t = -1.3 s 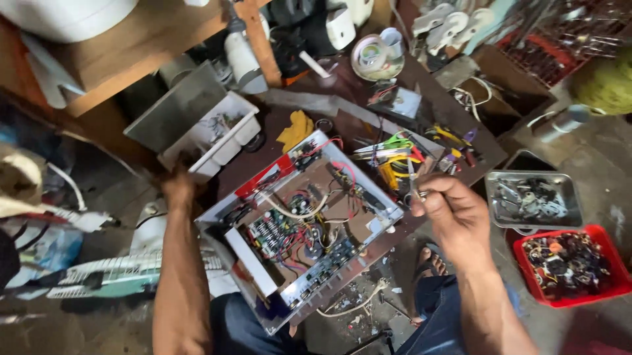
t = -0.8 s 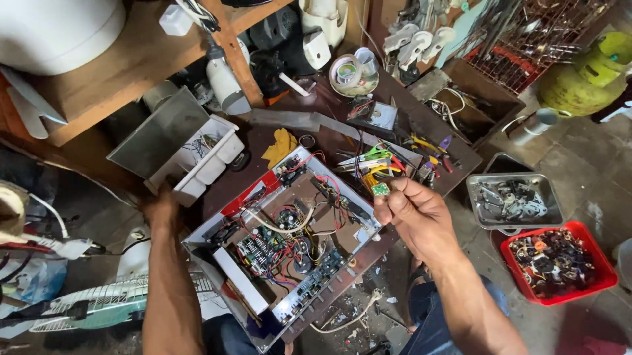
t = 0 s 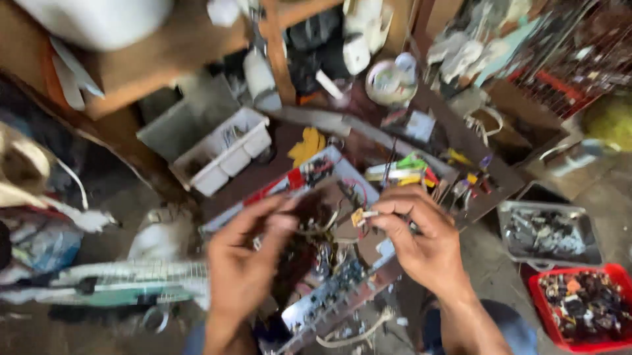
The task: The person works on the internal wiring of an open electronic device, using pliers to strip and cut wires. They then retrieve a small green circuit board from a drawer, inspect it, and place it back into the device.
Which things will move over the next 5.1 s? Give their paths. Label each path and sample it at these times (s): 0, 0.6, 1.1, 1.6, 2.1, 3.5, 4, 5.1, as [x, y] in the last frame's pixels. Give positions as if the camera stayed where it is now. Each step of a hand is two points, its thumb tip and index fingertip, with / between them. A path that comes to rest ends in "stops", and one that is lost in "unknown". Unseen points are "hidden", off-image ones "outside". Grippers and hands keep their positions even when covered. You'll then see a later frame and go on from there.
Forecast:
small green circuit board with metal shaft (potentiometer): [360, 217] [355, 247] [356, 247] [357, 253] [356, 255] [353, 254] [352, 255] [350, 260]
left hand: [285, 224]/[280, 198] [344, 256]/[351, 236] [347, 256]/[353, 236] [353, 263]/[354, 242] [355, 268]/[347, 228] [355, 264]/[354, 242] [355, 263]/[354, 242] [353, 270]/[346, 247]
right hand: [382, 224]/[375, 214] [379, 262]/[374, 247] [377, 260]/[374, 247] [372, 262]/[372, 250] [372, 258]/[372, 249] [368, 261]/[375, 251] [368, 264]/[373, 251] [364, 271]/[363, 257]

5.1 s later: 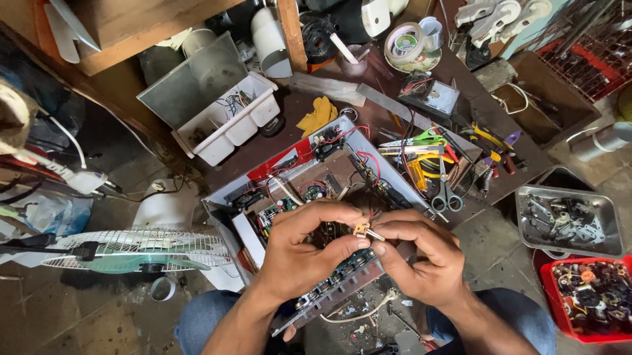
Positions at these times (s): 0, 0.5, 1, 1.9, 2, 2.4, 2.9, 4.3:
small green circuit board with metal shaft (potentiometer): [362, 231] [361, 233] [359, 227] [428, 230] [430, 232] [433, 232] [431, 231] [422, 230]
left hand: [366, 242]/[359, 216] [366, 241]/[360, 217] [364, 237]/[357, 214] [414, 225]/[428, 219] [416, 227]/[432, 222] [417, 231]/[436, 226] [415, 230]/[435, 227] [398, 226]/[421, 211]
right hand: [377, 244]/[377, 229] [379, 245]/[377, 231] [381, 243]/[378, 224] [531, 215]/[544, 198] [538, 217]/[553, 199] [539, 218]/[553, 201] [486, 233]/[491, 218] [434, 233]/[437, 218]

